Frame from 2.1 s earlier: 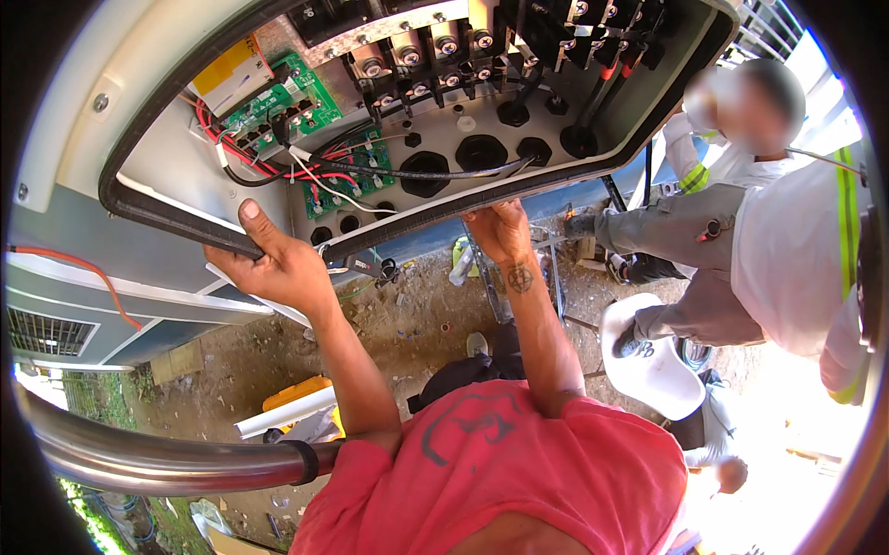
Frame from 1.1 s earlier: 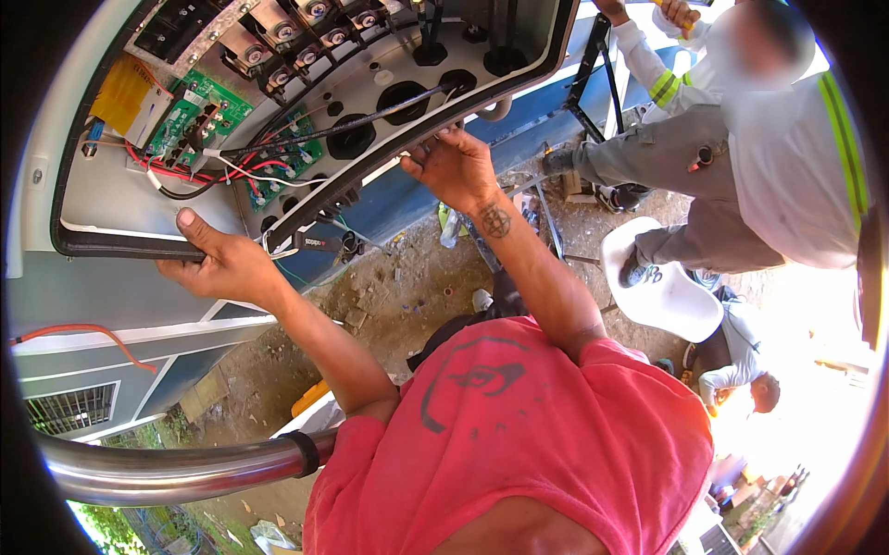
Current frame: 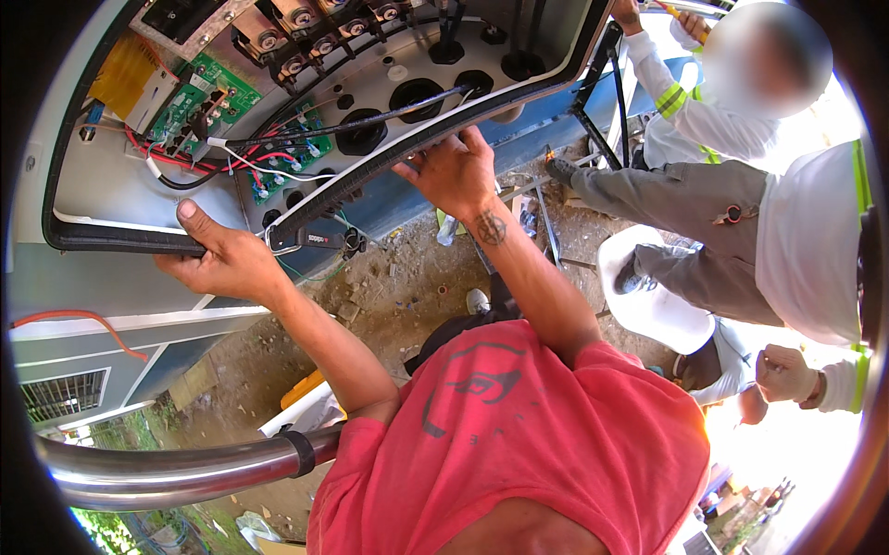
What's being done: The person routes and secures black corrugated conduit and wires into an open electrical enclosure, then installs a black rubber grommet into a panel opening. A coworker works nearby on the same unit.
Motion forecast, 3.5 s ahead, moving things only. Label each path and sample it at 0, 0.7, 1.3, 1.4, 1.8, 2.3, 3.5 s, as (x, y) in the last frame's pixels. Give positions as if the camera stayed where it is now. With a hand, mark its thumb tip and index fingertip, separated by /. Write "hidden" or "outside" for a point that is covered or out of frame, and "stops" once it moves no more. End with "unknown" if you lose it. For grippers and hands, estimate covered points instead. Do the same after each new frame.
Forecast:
black plastic cable gland nut: hidden hidden (428, 158) (430, 158) (428, 161) (429, 158) (466, 246)
left hand: (182, 200)/(174, 219) (181, 200)/(172, 220) (182, 200)/(172, 220) (181, 201)/(172, 219) (181, 202)/(175, 220) (183, 202)/(175, 222) (450, 283)/(397, 259)
right hand: (457, 119)/(417, 113) (462, 128)/(432, 111) (452, 121)/(426, 123) (450, 123)/(425, 124) (440, 129)/(422, 128) (437, 126)/(416, 123) (519, 227)/(480, 222)

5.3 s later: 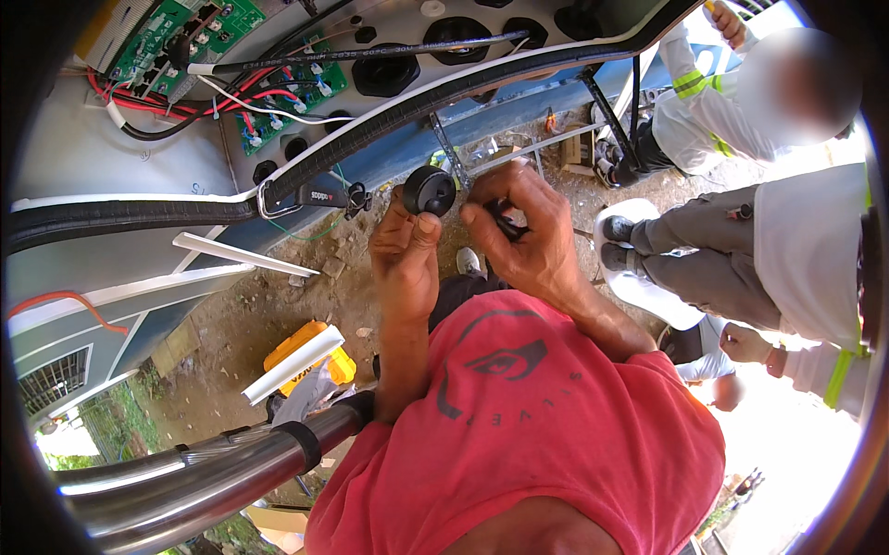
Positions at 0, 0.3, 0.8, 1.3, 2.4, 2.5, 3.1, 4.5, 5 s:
black plastic cable gland nut: (508, 219) (505, 216) (499, 233) (519, 302) (514, 258) (510, 250) (506, 258) (479, 221) (477, 217)
black rubber grommet with holes: (431, 191) (447, 191) (455, 209) (465, 277) (413, 243) (408, 238) (448, 233) (477, 221) (475, 217)
left hand: (428, 227)/(431, 190) (457, 217)/(454, 203) (462, 230)/(459, 198) (455, 267)/(440, 241) (381, 266)/(416, 205) (390, 262)/(412, 205) (492, 257)/(448, 202) (486, 248)/(471, 220) (482, 241)/(465, 220)
right hand: (467, 217)/(475, 199) (471, 213)/(483, 193) (470, 224)/(472, 231) (508, 271)/(502, 287) (491, 269)/(489, 256) (493, 259)/(491, 248) (494, 219)/(477, 230) (508, 188)/(460, 195) (509, 187)/(463, 187)

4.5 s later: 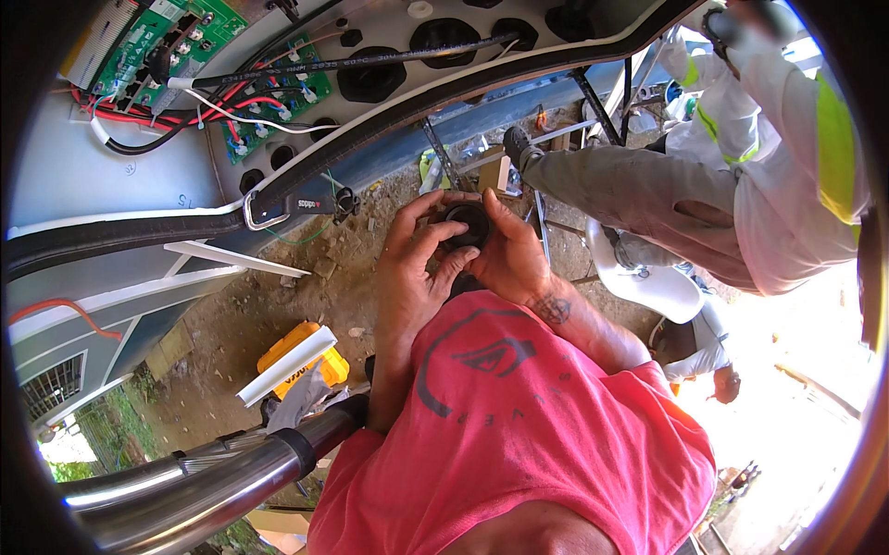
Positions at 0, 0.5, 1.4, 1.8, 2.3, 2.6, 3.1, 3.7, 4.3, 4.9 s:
black plastic cable gland nut: (467, 225) (465, 221) (469, 238) (472, 235) (475, 219) (471, 223) (477, 231) (495, 219) (489, 207) (480, 207)
black rubber grommet with holes: (465, 225) (463, 221) (467, 238) (469, 234) hidden hidden hidden (495, 217) (489, 205) hidden
left hand: (475, 252)/(458, 225) (470, 245)/(453, 224) (443, 227)/(441, 217) (467, 243)/(453, 223) (471, 236)/(455, 214) (473, 245)/(452, 229) (480, 263)/(459, 245) (394, 83)/(375, 65) (425, 54)/(437, 34) (396, 147)/(389, 118)
right hand: (496, 191)/(448, 199) (497, 191)/(451, 191) (493, 202)/(453, 207) (499, 204)/(459, 206) (501, 204)/(473, 187) (493, 206)/(468, 190) (502, 202)/(473, 195) (516, 189)/(487, 190) (507, 181)/(480, 186) (488, 171)/(462, 176)

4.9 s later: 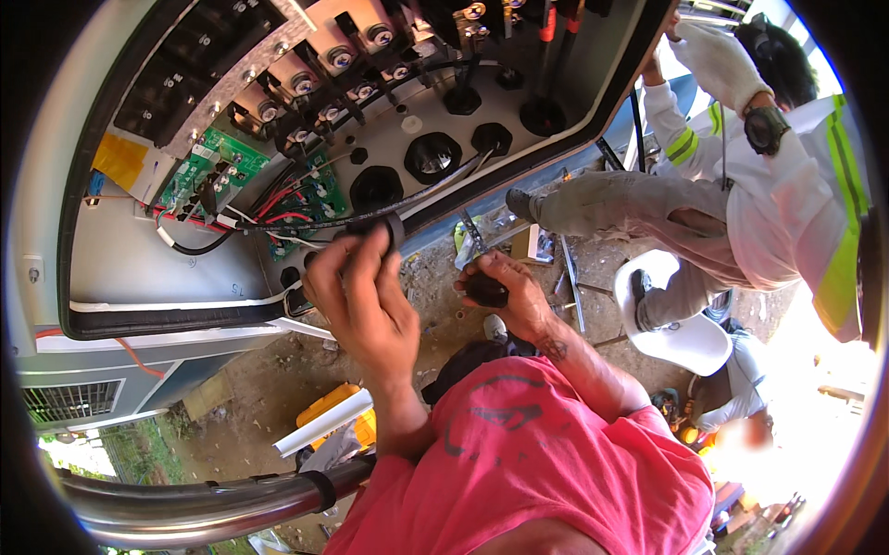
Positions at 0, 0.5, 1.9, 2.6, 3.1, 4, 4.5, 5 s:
black plastic cable gland nut: (486, 289) (472, 245) hidden hidden hidden hidden (482, 226) (475, 232)
left hand: (396, 254)/(386, 234) (448, 241)/(448, 225) (412, 217)/(417, 194) (410, 221)/(411, 191) (408, 220)/(410, 191) (417, 220)/(424, 189) (438, 217)/(431, 188) (432, 210)/(435, 193)
right hand: (490, 257)/(470, 261) (468, 220)/(455, 217) (468, 192)/(445, 189) (456, 213)/(448, 202) (468, 224)/(454, 210) (465, 201)/(459, 204) (475, 201)/(469, 196) (469, 201)/(462, 199)

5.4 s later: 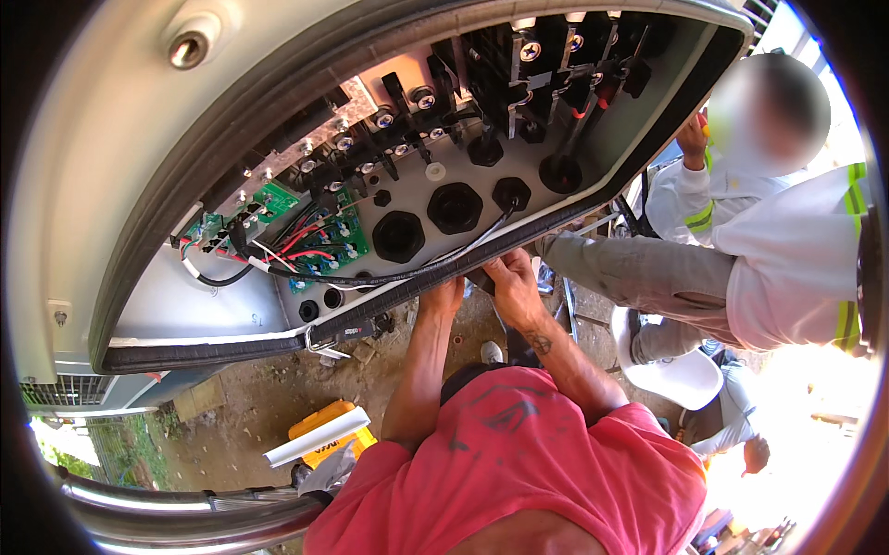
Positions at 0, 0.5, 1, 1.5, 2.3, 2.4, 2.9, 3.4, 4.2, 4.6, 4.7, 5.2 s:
black plastic cable gland nut: (482, 279) (495, 270) (488, 275) (483, 279) (473, 298) (470, 298) hidden hidden (511, 286) (507, 287) (510, 288) (486, 276)
left hand: (447, 251)/(459, 238) (453, 242)/(459, 234) (443, 245)/(452, 232) (431, 250)/(447, 244) (426, 256)/(452, 251) (430, 254)/(448, 245) (423, 240)/(436, 219) (424, 239)/(445, 222) (435, 227)/(462, 212) (475, 235)/(484, 224) (477, 235)/(481, 223) (419, 245)/(432, 222)
right hand: (480, 251)/(469, 253) (503, 233)/(489, 235) (497, 241)/(477, 245) (494, 240)/(465, 248) (467, 275)/(452, 272) (461, 278)/(451, 273) (467, 273)/(467, 260) (465, 278)/(464, 261) (493, 281)/(490, 271) (508, 273)/(496, 279) (516, 265)/(499, 273) (508, 254)/(490, 244)

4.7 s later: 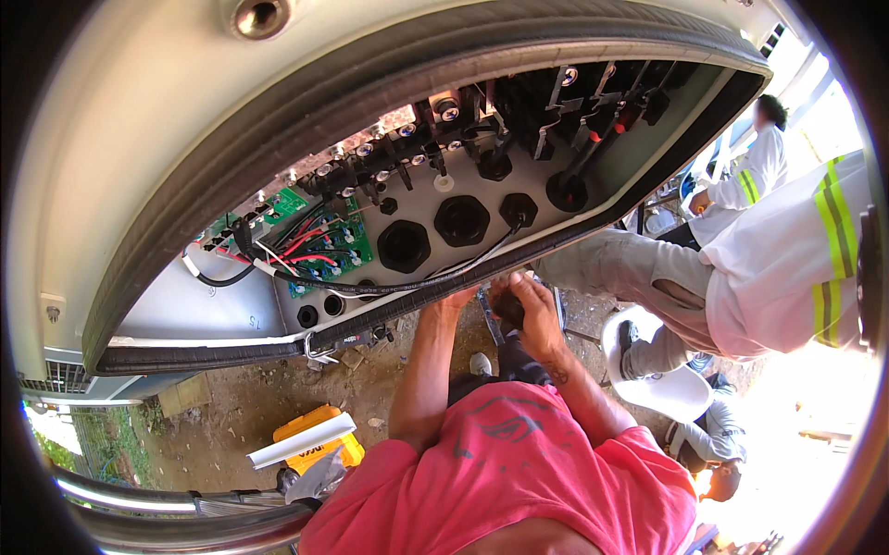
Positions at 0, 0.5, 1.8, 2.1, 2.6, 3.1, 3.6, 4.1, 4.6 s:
black plastic cable gland nut: (507, 301) (485, 288) hidden hidden hidden hidden hidden hidden hidden
left hand: (475, 247)/(480, 235) (418, 254)/(432, 231) (439, 276)/(426, 247) (436, 293)/(430, 268) (423, 287)/(410, 256) (420, 271)/(435, 249) (422, 269)/(444, 251) (426, 273)/(443, 248) (422, 289)/(432, 286)
right hand: (514, 279)/(497, 286) (507, 268)/(490, 256) (494, 237)/(459, 233) (498, 237)/(464, 234) (481, 228)/(463, 239) (506, 236)/(473, 249) (493, 259)/(474, 279) (488, 261)/(473, 279) (452, 279)/(446, 289)

